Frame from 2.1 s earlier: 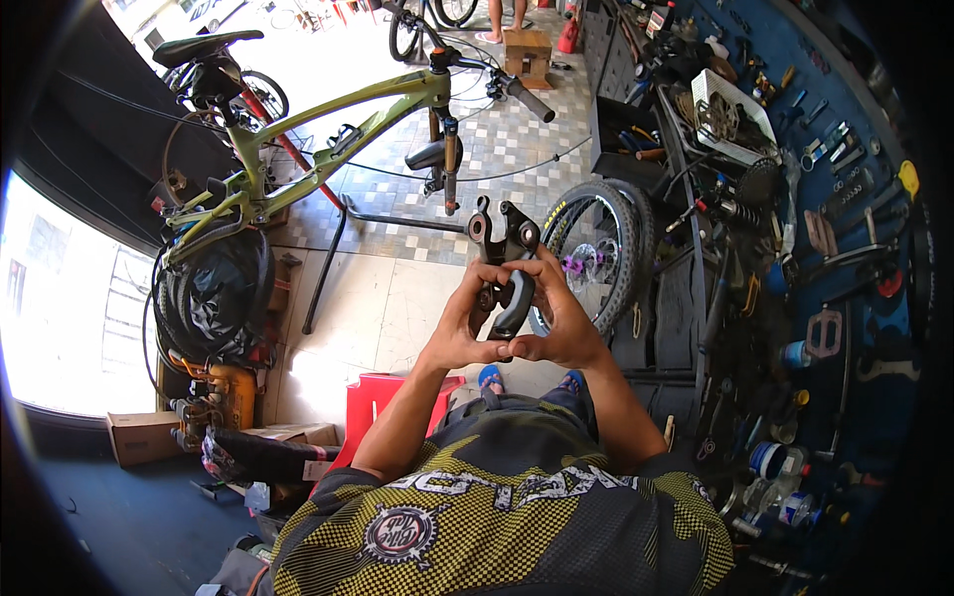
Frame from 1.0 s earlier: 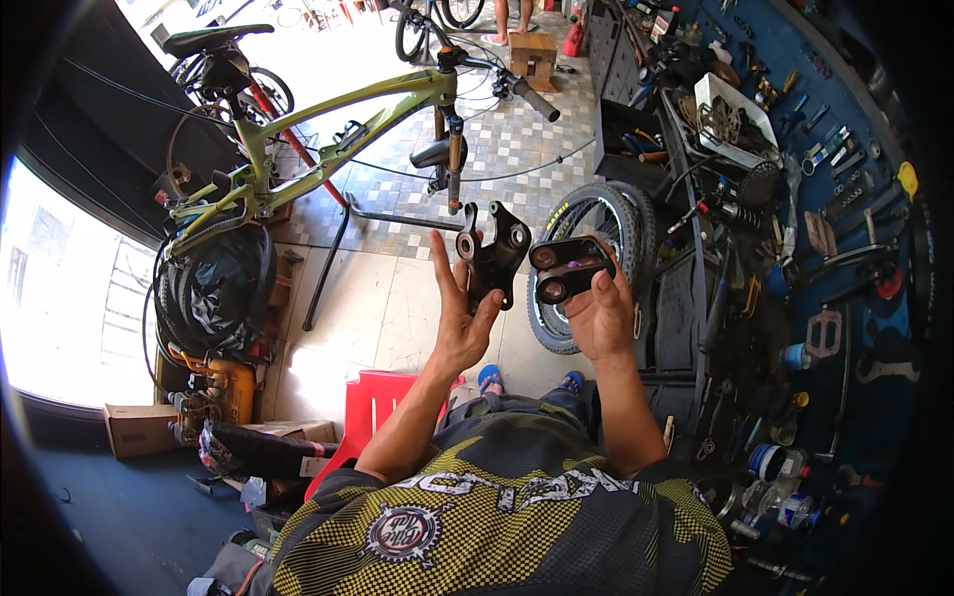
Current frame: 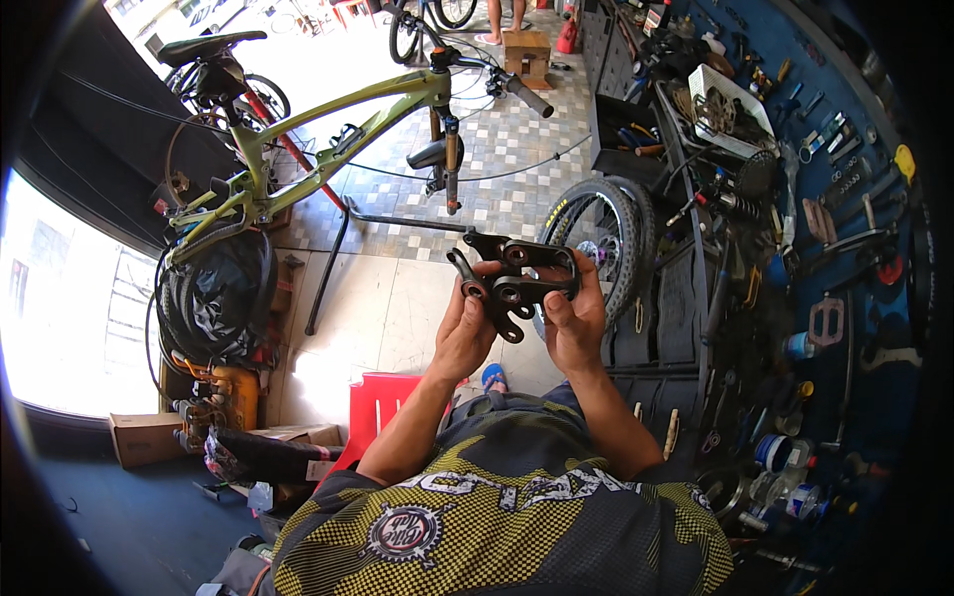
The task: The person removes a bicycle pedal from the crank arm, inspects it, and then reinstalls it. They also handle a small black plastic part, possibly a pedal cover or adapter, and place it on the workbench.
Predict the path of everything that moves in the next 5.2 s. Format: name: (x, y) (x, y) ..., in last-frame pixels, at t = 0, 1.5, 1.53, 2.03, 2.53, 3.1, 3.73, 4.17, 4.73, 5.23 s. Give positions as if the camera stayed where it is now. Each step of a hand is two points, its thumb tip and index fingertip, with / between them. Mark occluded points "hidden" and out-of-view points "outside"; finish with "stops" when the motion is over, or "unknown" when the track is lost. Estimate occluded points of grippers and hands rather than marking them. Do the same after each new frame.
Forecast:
dark forked suspension rocker link: (484, 280) (469, 301) (471, 301) (470, 310) (468, 308) (462, 313) (458, 306) (463, 299) (496, 290) (496, 293)
black U-shaped yoke link: (538, 274) (525, 300) (522, 302) (500, 313) (500, 315) (491, 319) (484, 310) (559, 270) (562, 310) (551, 290)
left hand: (468, 294)/(494, 261) (490, 365)/(453, 254) (492, 364)/(454, 254) (492, 368)/(460, 261) (496, 367)/(466, 258) (487, 375)/(456, 260) (486, 366)/(452, 254) (452, 342)/(436, 248) (482, 336)/(450, 254) (484, 343)/(457, 266)
right hand: (547, 298)/(563, 251) (520, 354)/(519, 254) (521, 353)/(518, 254) (524, 353)/(513, 265) (515, 356)/(518, 264) (500, 382)/(508, 272) (497, 376)/(501, 264) (593, 281)/(543, 242) (596, 292)/(542, 275) (555, 292)/(528, 265)

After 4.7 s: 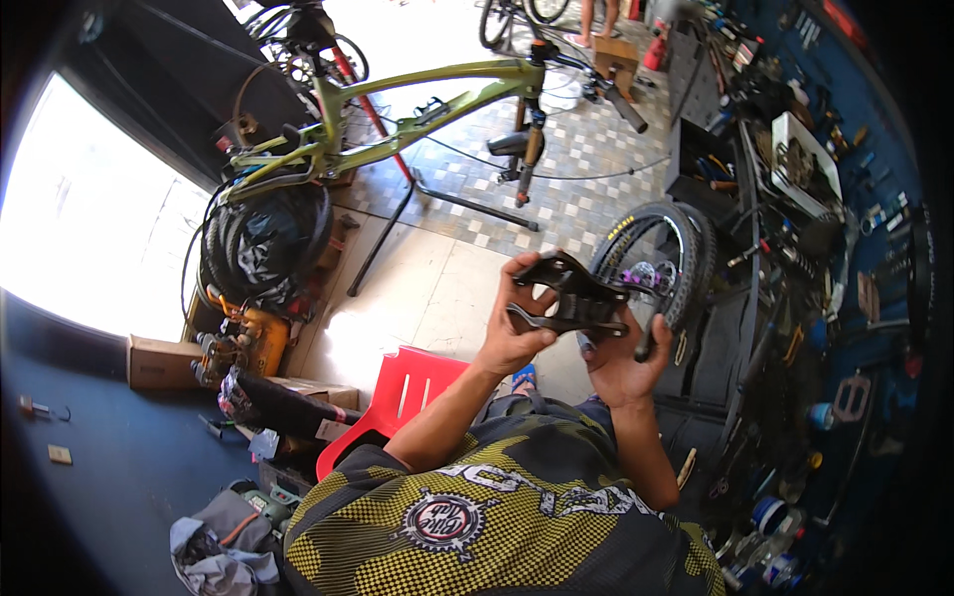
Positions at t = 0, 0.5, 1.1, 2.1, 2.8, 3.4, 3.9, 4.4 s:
dark forked suspension rocker link: (572, 295) (566, 297) (516, 288) (513, 293) stops
black U-shaped yoke link: (626, 328) (622, 306) (598, 298) (593, 299) (584, 302) (572, 310) (563, 307) (582, 312)
left hand: (551, 339)/(532, 250) (544, 345)/(533, 262) (529, 335)/(519, 268) (522, 339)/(525, 278) (523, 341)/(524, 279) stops
right hand: (662, 318)/(614, 290) (627, 310)/(604, 276) (630, 300)/(573, 274) (611, 303)/(576, 274) (585, 311)/(573, 275) (553, 337)/(575, 275) (544, 345)/(575, 277) (572, 347)/(585, 274)

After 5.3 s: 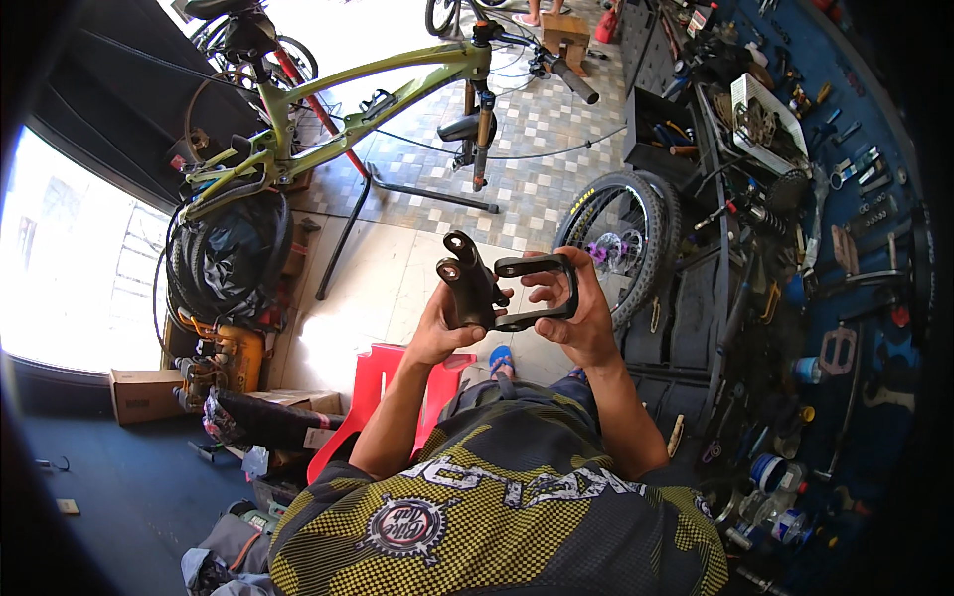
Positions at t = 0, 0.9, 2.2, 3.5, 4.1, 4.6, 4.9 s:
dark forked suspension rocker link: (473, 283) (468, 282) (430, 269) (404, 270) (418, 263) (440, 275) (494, 296)
black U-shaped yoke link: (543, 289) (523, 293) (515, 298) (489, 322) (505, 298) (492, 322) (534, 307)
left hand: (486, 333)/(483, 267) (481, 332)/(481, 270) (438, 308)/(454, 251) (436, 310)/(461, 268) (447, 302)/(462, 233) (476, 315)/(449, 229) (518, 337)/(507, 281)
right hand: (535, 330)/(556, 250) (519, 339)/(537, 263) (511, 342)/(535, 272) (483, 358)/(506, 310) (537, 304)/(507, 298) (525, 323)/(513, 285) (506, 349)/(531, 251)

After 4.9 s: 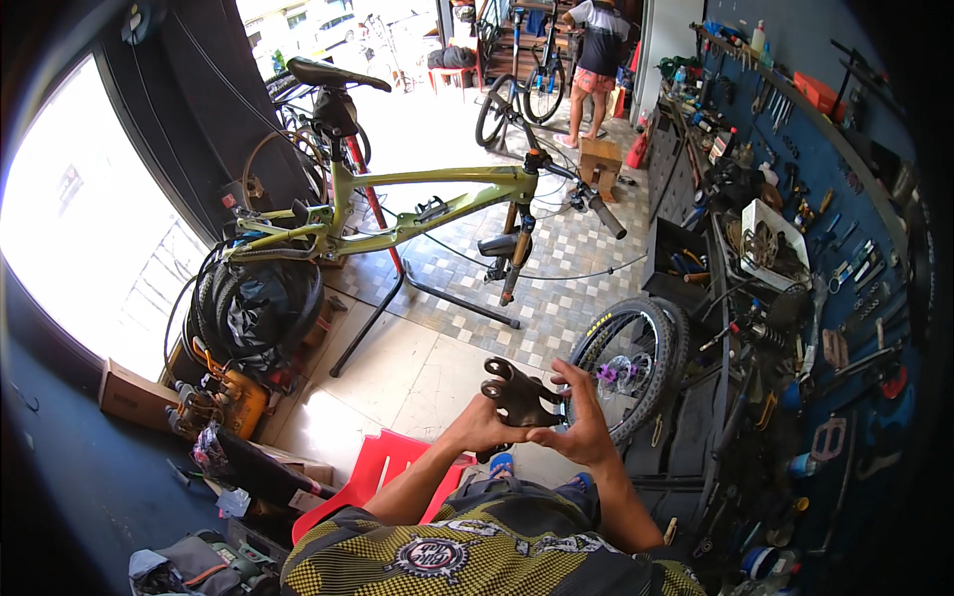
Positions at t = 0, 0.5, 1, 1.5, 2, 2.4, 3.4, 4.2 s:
dark forked suspension rocker link: (520, 398) (538, 411) (574, 415) (551, 456) (551, 459) (607, 451) (699, 434) (697, 458)
black U-shaped yoke link: (553, 410) (517, 432) (500, 427) (502, 411) (528, 415) (616, 399) (701, 396) (675, 428)
left hand: (537, 434)/(532, 387) (541, 456)/(537, 403) (529, 401)/(533, 379) (486, 355)/(509, 359) (520, 361)/(542, 365) (601, 375)/(614, 367) (690, 369)/(703, 373) (655, 394)/(686, 399)
right hand: (528, 440)/(558, 363) (522, 431)/(538, 387) (580, 398)/(582, 380) (544, 427)/(533, 429) (538, 430)/(528, 427) (626, 415)/(606, 417) (696, 422)/(686, 404) (682, 463)/(682, 446)

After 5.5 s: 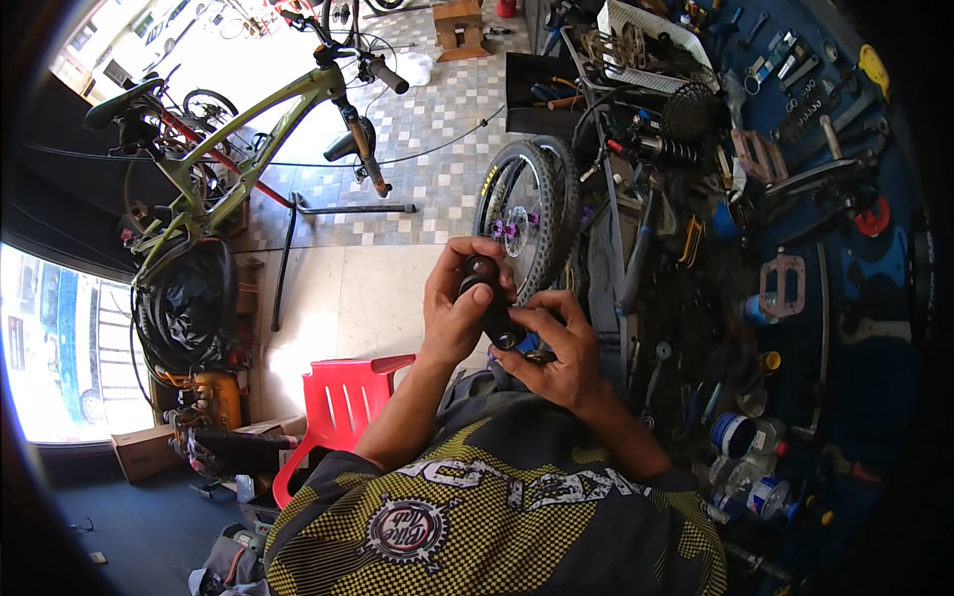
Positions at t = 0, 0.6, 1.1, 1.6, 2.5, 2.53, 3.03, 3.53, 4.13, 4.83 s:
dark forked suspension rocker link: (540, 343) (529, 351) (581, 325) (569, 329) (578, 339) (575, 338) (575, 335) (578, 329) (574, 336) (565, 360)
black U-shaped yoke link: (490, 302) (476, 315) (522, 317) (519, 330) (522, 317) (520, 316) (516, 299) (519, 294) (508, 311) (538, 295)
left hand: (484, 290)/(493, 247) (473, 363)/(478, 247) (502, 379)/(508, 257) (506, 370)/(525, 301) (510, 361)/(499, 268) (511, 359)/(500, 268) (502, 324)/(498, 259) (502, 332)/(499, 257) (486, 322)/(495, 261) (500, 318)/(503, 266)
right hand: (499, 353)/(508, 315) (499, 374)/(502, 332) (544, 328)/(559, 292) (563, 315)/(556, 311) (553, 344)/(549, 326) (547, 349)/(546, 327) (532, 339)/(543, 314) (539, 333)/(551, 306) (534, 346)/(543, 316) (579, 295)/(556, 314)

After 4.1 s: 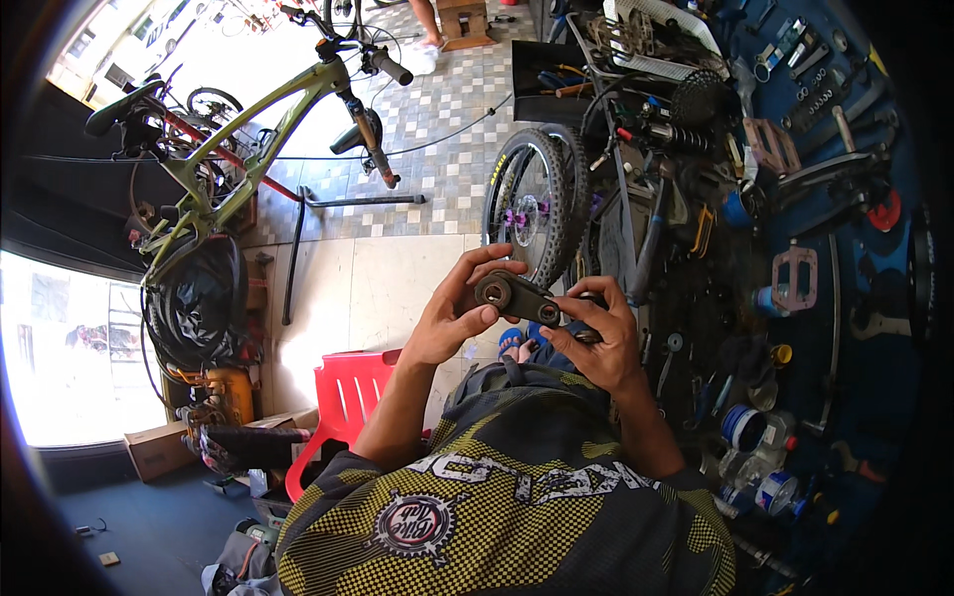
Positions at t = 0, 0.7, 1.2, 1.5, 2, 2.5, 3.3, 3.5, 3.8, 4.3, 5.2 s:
dark forked suspension rocker link: (584, 323) (576, 348) (578, 354) (583, 349) (605, 342) (581, 340) (580, 336) (577, 333) (566, 327) stops
black U-shaped yoke link: (517, 298) (548, 281) (554, 281) (552, 285) (558, 278) (554, 269) (552, 286) (548, 278) (547, 284) (542, 303) (540, 297)
left hand: (495, 310)/(504, 247) (509, 305)/(512, 252) (518, 306)/(520, 295) (527, 317)/(533, 303) (522, 316)/(531, 299) (535, 318)/(534, 301) (539, 330)/(539, 310) (528, 308)/(528, 275) (526, 285)/(523, 265) (516, 293)/(516, 276) (509, 289)/(514, 270)
right hand: (544, 334)/(553, 303) (590, 281)/(566, 300) (594, 272)/(571, 292) (574, 288)/(569, 293) (581, 284)/(577, 290) (589, 287)/(575, 298) (586, 286)/(570, 296) (582, 286)/(570, 304) (572, 295)/(564, 307) (560, 310)/(563, 315) (554, 316)/(558, 316)

